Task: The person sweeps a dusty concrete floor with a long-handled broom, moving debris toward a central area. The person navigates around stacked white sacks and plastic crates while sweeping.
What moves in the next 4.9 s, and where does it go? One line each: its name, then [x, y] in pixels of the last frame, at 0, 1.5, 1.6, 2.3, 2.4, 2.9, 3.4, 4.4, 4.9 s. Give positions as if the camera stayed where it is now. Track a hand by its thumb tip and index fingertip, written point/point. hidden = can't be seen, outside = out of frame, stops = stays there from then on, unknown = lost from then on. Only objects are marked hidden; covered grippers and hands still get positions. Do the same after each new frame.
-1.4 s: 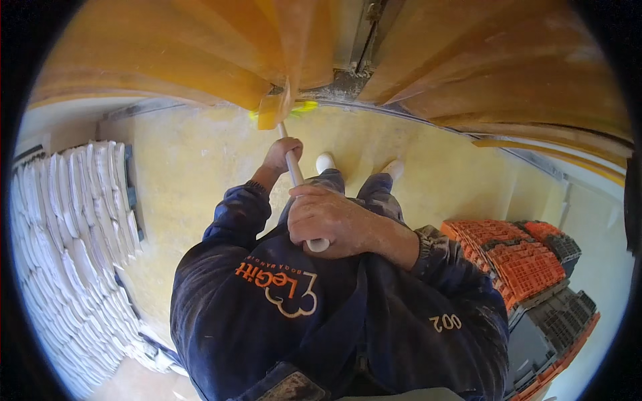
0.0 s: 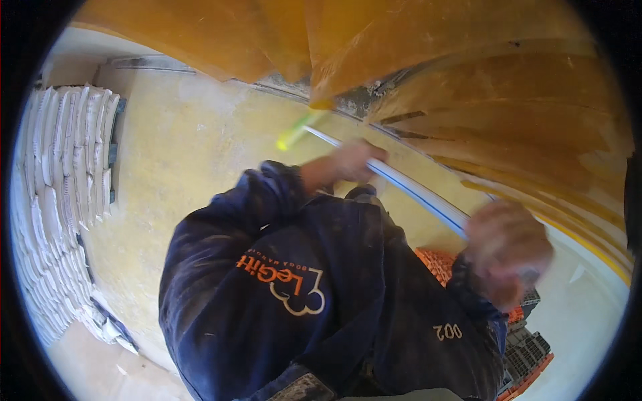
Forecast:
long-handled broom with yellow-green bristles: [373, 165] [230, 187] [233, 186] [158, 252] [149, 271] [229, 304] [156, 290] [138, 97] [131, 133]
left hand: [378, 173]/[376, 167] [254, 169]/[248, 163] [266, 163]/[259, 155] [175, 215]/[170, 218] [171, 226]/[165, 228] [242, 266]/[239, 270] [158, 251]/[157, 252] [195, 90]/[200, 83] [164, 130]/[163, 127]
right hand: [486, 280]/[491, 272] [286, 222]/[285, 224] [289, 221]/[292, 210] [139, 274]/[141, 271] [96, 304]/[100, 294] [183, 327]/[181, 322] [154, 324]/[148, 325] [50, 112]/[63, 89] [109, 110]/[111, 110]

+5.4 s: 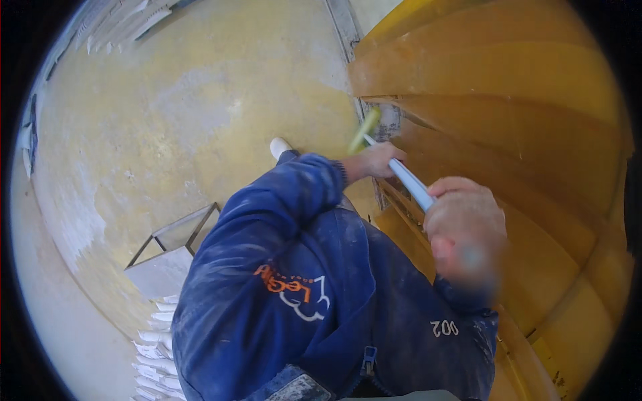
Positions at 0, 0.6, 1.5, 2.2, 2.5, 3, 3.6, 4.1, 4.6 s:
long-handled broom with yellow-green bristles: [395, 166] [351, 131] [398, 30] outside outside outside outside hidden hidden
left hand: [397, 173]/[398, 168] [365, 149]/[364, 143] [396, 64]/[395, 61] [409, 20]/[404, 18] [327, 15]/[322, 17] outside outside unknown
right hand: [431, 251]/[441, 253] [456, 300]/[467, 279] [488, 46]/[494, 33] outside outside unknown

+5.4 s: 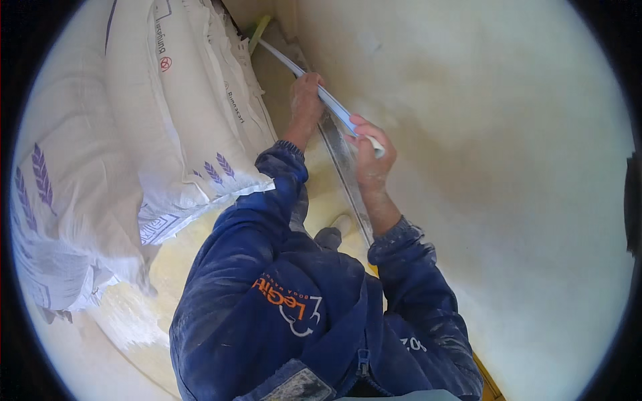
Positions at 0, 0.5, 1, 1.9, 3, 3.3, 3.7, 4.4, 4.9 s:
long-handled broom with yellow-green bristles: [317, 88] [318, 145] [313, 103] [395, 230] [341, 314] [352, 347] [361, 358] [363, 366] [370, 373]
left hand: [321, 93]/[321, 86] [335, 166]/[338, 162] [329, 116]/[332, 116] [384, 214]/[391, 211] [353, 289]/[352, 287] [360, 318]/[363, 316] [362, 326]/[364, 326] [358, 335]/[362, 335] [365, 343]/[369, 344]
right hand: [358, 135]/[355, 128] [369, 228]/[370, 214] [362, 165]/[364, 151] [456, 333]/[463, 312] outside outside outside outside outside

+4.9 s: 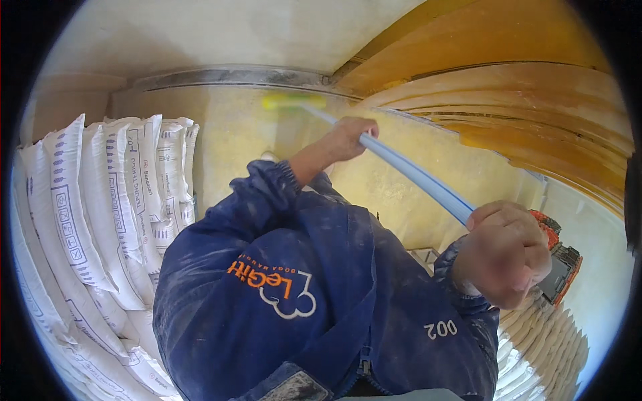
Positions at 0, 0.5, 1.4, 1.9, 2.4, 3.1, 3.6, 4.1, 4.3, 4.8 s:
long-handled broom with yellow-green bristles: [367, 141] [383, 132] [349, 175] [377, 179] [268, 275] [213, 272] [155, 259] [163, 288] [181, 312] [148, 306]
left hand: [367, 138]/[369, 133] [383, 134]/[388, 127] [351, 165]/[345, 166] [380, 145]/[369, 139] [281, 234]/[278, 234] [235, 223]/[232, 221] [187, 213]/[185, 208] [187, 250]/[185, 249] [196, 285]/[196, 284] [167, 254]/[164, 251]
right hand: [491, 251]/[486, 255] [550, 243]/[550, 222] [440, 228]/[440, 229] [525, 251]/[521, 243] [287, 313]/[289, 312] [223, 342]/[220, 347] [106, 315]/[104, 316] [147, 335]/[144, 340] [168, 333]/[166, 335] [126, 374]/[126, 373]

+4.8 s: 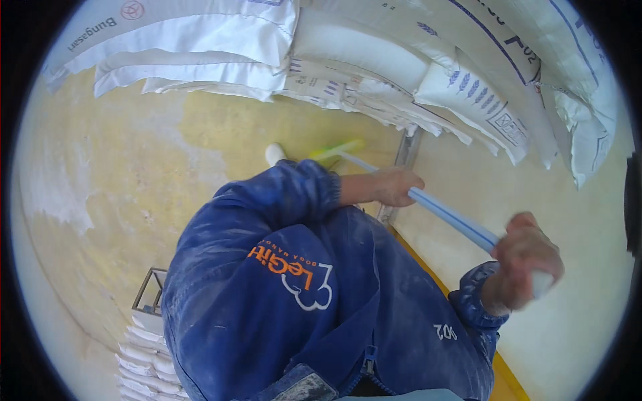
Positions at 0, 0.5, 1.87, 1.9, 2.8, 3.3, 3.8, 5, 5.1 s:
long-handled broom with yellow-green bristles: [414, 193] [275, 146] [242, 305] [237, 300] [178, 306] [159, 337] [223, 352] [143, 337] [129, 333]
left hand: [405, 193]/[407, 188] [281, 142]/[279, 138] [231, 259]/[232, 260] [227, 255]/[228, 256] [183, 262]/[179, 264] [149, 290]/[152, 293] [224, 323]/[221, 327] [144, 304]/[143, 307] [127, 300]/[127, 302]
right hand: [501, 255]/[500, 260] [342, 195]/[341, 198] [298, 352]/[294, 350] [293, 343]/[288, 341] [168, 353]/[162, 350] [188, 389]/[183, 388] [213, 376]/[210, 372] [132, 366]/[128, 365] [127, 364]/[124, 364]

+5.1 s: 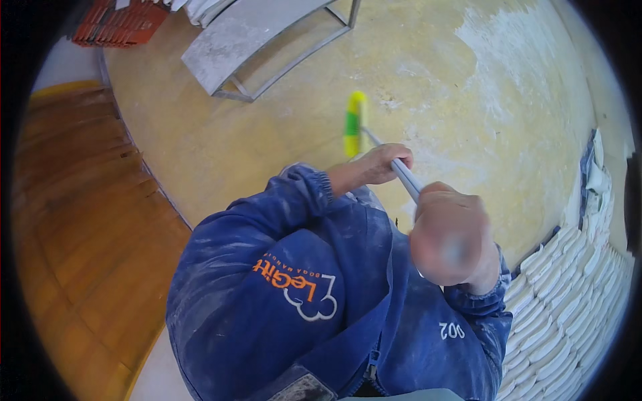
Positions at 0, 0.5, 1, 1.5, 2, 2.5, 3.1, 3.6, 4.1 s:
long-handled broom with yellow-green bristles: [397, 165] [427, 118] [443, 109] [428, 62] [429, 41] [399, 19] [512, 67] [501, 1] [534, 45]
left hand: [402, 168]/[402, 165] [411, 132]/[407, 124] [436, 133]/[434, 130] [433, 105]/[425, 100] [436, 73]/[432, 70] [395, 51]/[393, 51] [502, 88]/[501, 86] [481, 31]/[485, 27] [523, 76]/[521, 73]
right hand: [410, 233]/[424, 236] [509, 216]/[527, 222] [497, 127]/[511, 142] [580, 139]/[578, 133] [463, 35]/[484, 38] [504, 14]/[503, 11] [521, 69]/[523, 69] unknown

